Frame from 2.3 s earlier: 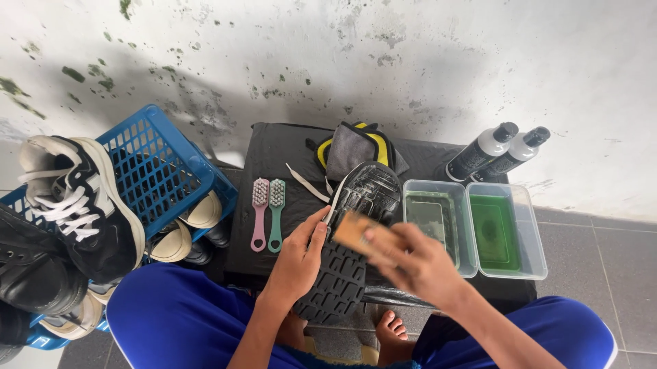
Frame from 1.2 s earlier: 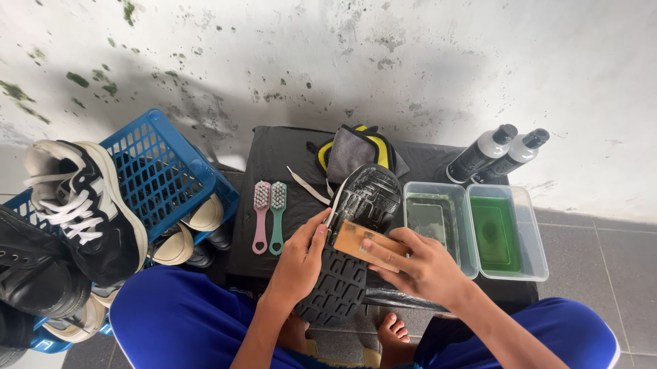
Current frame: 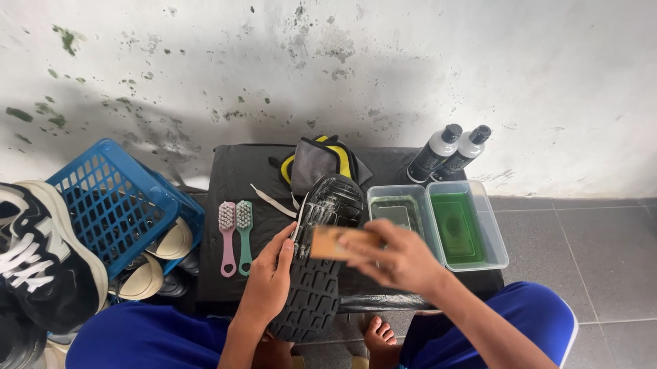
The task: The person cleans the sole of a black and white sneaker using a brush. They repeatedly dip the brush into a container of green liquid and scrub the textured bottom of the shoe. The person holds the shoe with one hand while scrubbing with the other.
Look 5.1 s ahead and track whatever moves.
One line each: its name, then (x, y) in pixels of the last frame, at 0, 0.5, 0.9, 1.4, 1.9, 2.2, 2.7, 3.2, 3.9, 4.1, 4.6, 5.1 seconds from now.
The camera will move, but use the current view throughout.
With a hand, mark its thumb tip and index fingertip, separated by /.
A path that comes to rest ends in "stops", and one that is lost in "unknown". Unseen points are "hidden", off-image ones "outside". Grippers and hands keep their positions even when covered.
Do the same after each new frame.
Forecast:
wooden scrub brush: (347, 245) (355, 229) (348, 231) (361, 209) (349, 227) (360, 209) (359, 218) (351, 228) (369, 201) (344, 242) (347, 243) (362, 216)
left hand: (290, 245)/(296, 227) (292, 243)/(297, 226) (290, 241)/(296, 224) (289, 242)/(295, 225) (285, 239)/(295, 223) stops
right hand: (355, 259)/(342, 242) (360, 244)/(350, 224) (356, 243)/(341, 225) (365, 228)/(356, 206) (352, 241)/(346, 228) (364, 223)/(355, 206) (362, 235)/(354, 214) (353, 246)/(347, 232) (372, 216)/(364, 197) (349, 252)/(336, 243) (351, 250)/(347, 244) (367, 231)/(359, 217)

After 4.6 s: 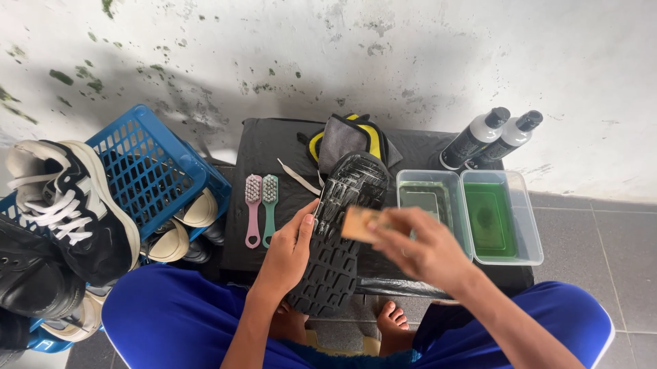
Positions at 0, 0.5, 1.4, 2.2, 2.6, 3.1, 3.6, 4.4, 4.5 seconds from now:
black and white sneaker: (337, 235) (336, 235) (337, 230) (335, 221) (332, 220) (330, 220) (330, 220) (339, 222) (339, 223)
wooden scrub brush: (375, 228) (393, 201) (406, 193) (401, 191) (399, 192) (395, 204) (381, 226) (376, 213) (394, 184)
left hand: (306, 215)/(320, 201) (309, 216)/(310, 204) (357, 263)/(304, 241) (354, 273)/(292, 224) (352, 274)/(291, 225) (352, 273)/(291, 224) (353, 275)/(290, 224) (359, 277)/(299, 230) (360, 276)/(300, 229)
right hand: (378, 236)/(375, 229) (396, 218)/(390, 202) (404, 211)/(403, 191) (401, 209)/(398, 189) (399, 213)/(396, 190) (391, 228)/(391, 206) (381, 242)/(375, 221) (379, 231)/(368, 212) (398, 202)/(391, 183)

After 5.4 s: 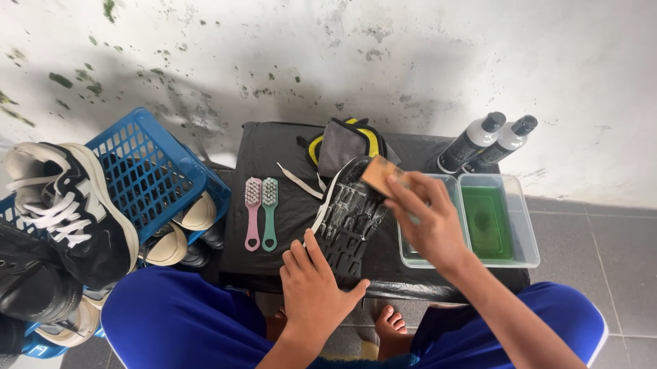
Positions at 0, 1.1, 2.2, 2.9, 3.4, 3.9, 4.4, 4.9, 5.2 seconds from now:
black and white sneaker: (345, 225) (349, 225) (339, 201) stops
wooden scrub brush: (392, 183) (396, 176) (388, 208) (382, 197) (378, 206) (363, 231) (381, 207) stops
left hand: (365, 278)/(307, 233) (368, 278)/(311, 234) (350, 260)/(293, 209) (356, 260)/(297, 196) (351, 270)/(294, 196) stops
right hand: (393, 202)/(389, 179) (395, 196)/(395, 171) (388, 228)/(387, 206) (386, 210)/(377, 195) (379, 222)/(374, 205) (365, 251)/(356, 229) (384, 221)/(375, 206) stops

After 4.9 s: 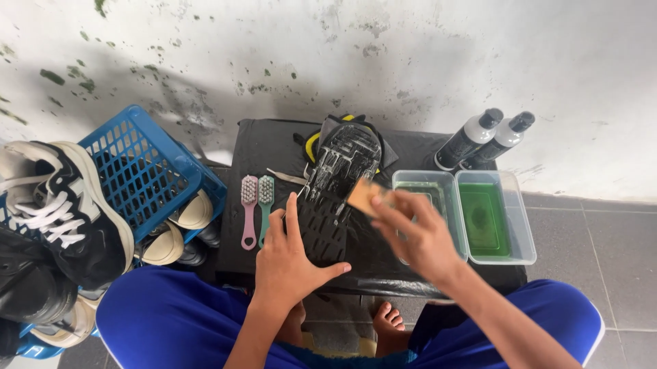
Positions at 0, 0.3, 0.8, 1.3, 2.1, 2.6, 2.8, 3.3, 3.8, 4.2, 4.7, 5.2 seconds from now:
black and white sneaker: (334, 197) (334, 196) (332, 199) (331, 199) (335, 198) (333, 195) (338, 198) (337, 201) (336, 202) (344, 197) (345, 198) (347, 204)
wooden scrub brush: (377, 203) (375, 203) (368, 215) (359, 225) (489, 187) (487, 204) (480, 193) (356, 224) (365, 207) (368, 213) (367, 211) (379, 202)
left hand: (348, 267)/(290, 195) (348, 266)/(291, 195) (348, 268)/(289, 197) (345, 267)/(291, 197) (348, 265)/(293, 195) (347, 264)/(287, 203) (350, 265)/(292, 203) (346, 265)/(295, 208) (344, 270)/(291, 211) (357, 267)/(296, 211) (358, 264)/(298, 209) (355, 272)/(301, 216)
right hand: (378, 219)/(373, 201) (377, 219)/(371, 200) (370, 233)/(363, 214) (363, 236)/(353, 226) (491, 200)/(495, 177) (481, 206)/(491, 197) (483, 211)/(484, 185) (360, 238)/(347, 225) (370, 219)/(359, 205) (371, 232)/(361, 210) (371, 228)/(361, 206) (383, 224)/(377, 200)

